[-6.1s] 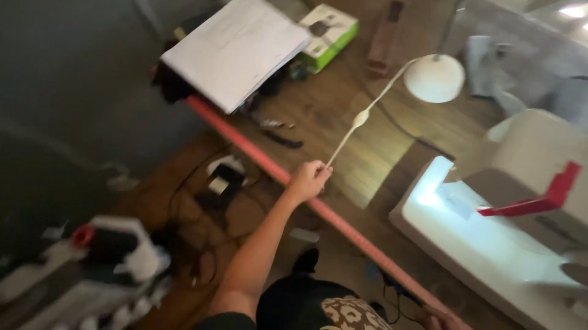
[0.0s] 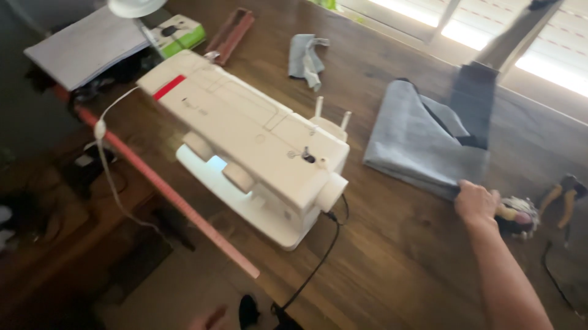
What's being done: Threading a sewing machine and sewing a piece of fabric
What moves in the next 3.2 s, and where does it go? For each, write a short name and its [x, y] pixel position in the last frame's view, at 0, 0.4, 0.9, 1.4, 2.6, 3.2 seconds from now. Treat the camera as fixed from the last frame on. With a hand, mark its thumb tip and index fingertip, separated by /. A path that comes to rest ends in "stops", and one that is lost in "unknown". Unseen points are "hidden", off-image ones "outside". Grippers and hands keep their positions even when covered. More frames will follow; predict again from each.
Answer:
thin sewing thread: hidden hidden hidden [271, 90] [201, 56] [154, 104]
left hand: [217, 305]/[222, 304] [168, 181]/[173, 178] [253, 122]/[278, 90] [270, 90]/[268, 88] [198, 50]/[201, 58] [152, 100]/[159, 108]
right hand: [467, 194]/[457, 194] [357, 172]/[365, 174] [367, 160]/[368, 140] [336, 146]/[327, 127] [339, 142]/[337, 134] [334, 143]/[335, 136]

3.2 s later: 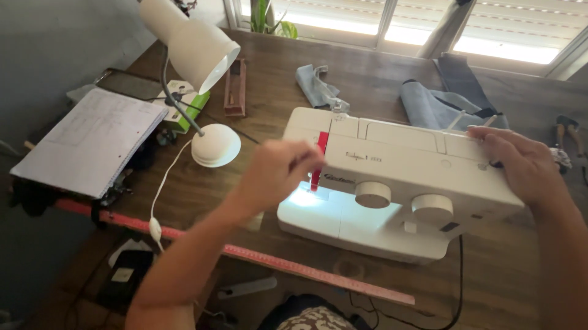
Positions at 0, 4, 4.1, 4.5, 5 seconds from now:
thin sewing thread: [323, 162] [324, 239] [324, 242] [327, 251] [325, 202]
left hand: [326, 159]/[324, 165] [323, 237]/[316, 234] [327, 248]/[324, 248] [331, 264]/[328, 278] [320, 202]/[318, 199]

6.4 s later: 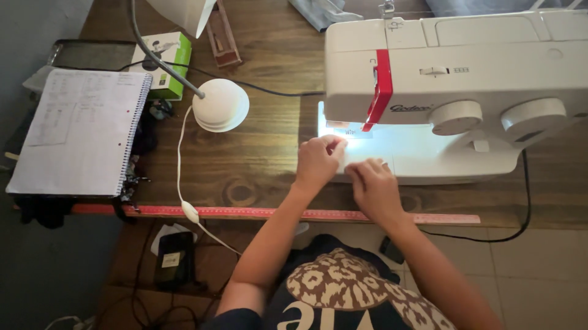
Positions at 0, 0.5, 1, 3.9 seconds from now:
thin sewing thread: [346, 143] hidden hidden [320, 166]
left hand: [346, 144]/[344, 144] [319, 135]/[314, 126] [324, 133]/[318, 113] [342, 182]/[338, 183]

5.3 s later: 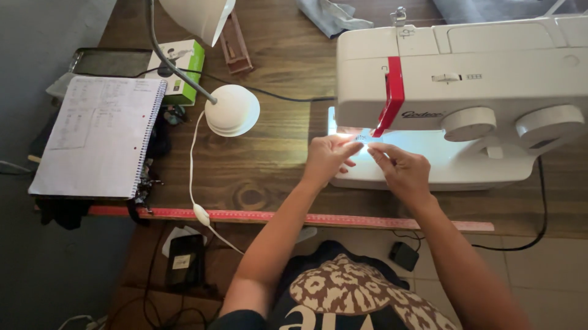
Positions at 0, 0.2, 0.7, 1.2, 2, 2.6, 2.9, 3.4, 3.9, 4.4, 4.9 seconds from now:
thin sewing thread: [365, 145] [365, 143] [357, 147] [358, 144] [359, 141] [361, 141] [361, 140] [350, 144] [364, 141] stops
left hand: [363, 144]/[356, 142] [362, 140]/[357, 143] [354, 148]/[351, 145] [349, 142]/[335, 147] [351, 133]/[349, 127] [337, 129]/[335, 115] [338, 129]/[336, 125] [351, 146]/[340, 144] [335, 130]/[333, 112] [336, 129]/[337, 117] [336, 128]/[337, 117]
right hand: [373, 151]/[373, 146] [371, 153]/[371, 148] [350, 162]/[358, 147] [359, 148]/[363, 151] [364, 141]/[371, 155] [364, 142]/[370, 149] [362, 144]/[367, 148] [353, 148]/[354, 149] [364, 143]/[370, 154] [365, 145]/[371, 157] [363, 142]/[370, 152]

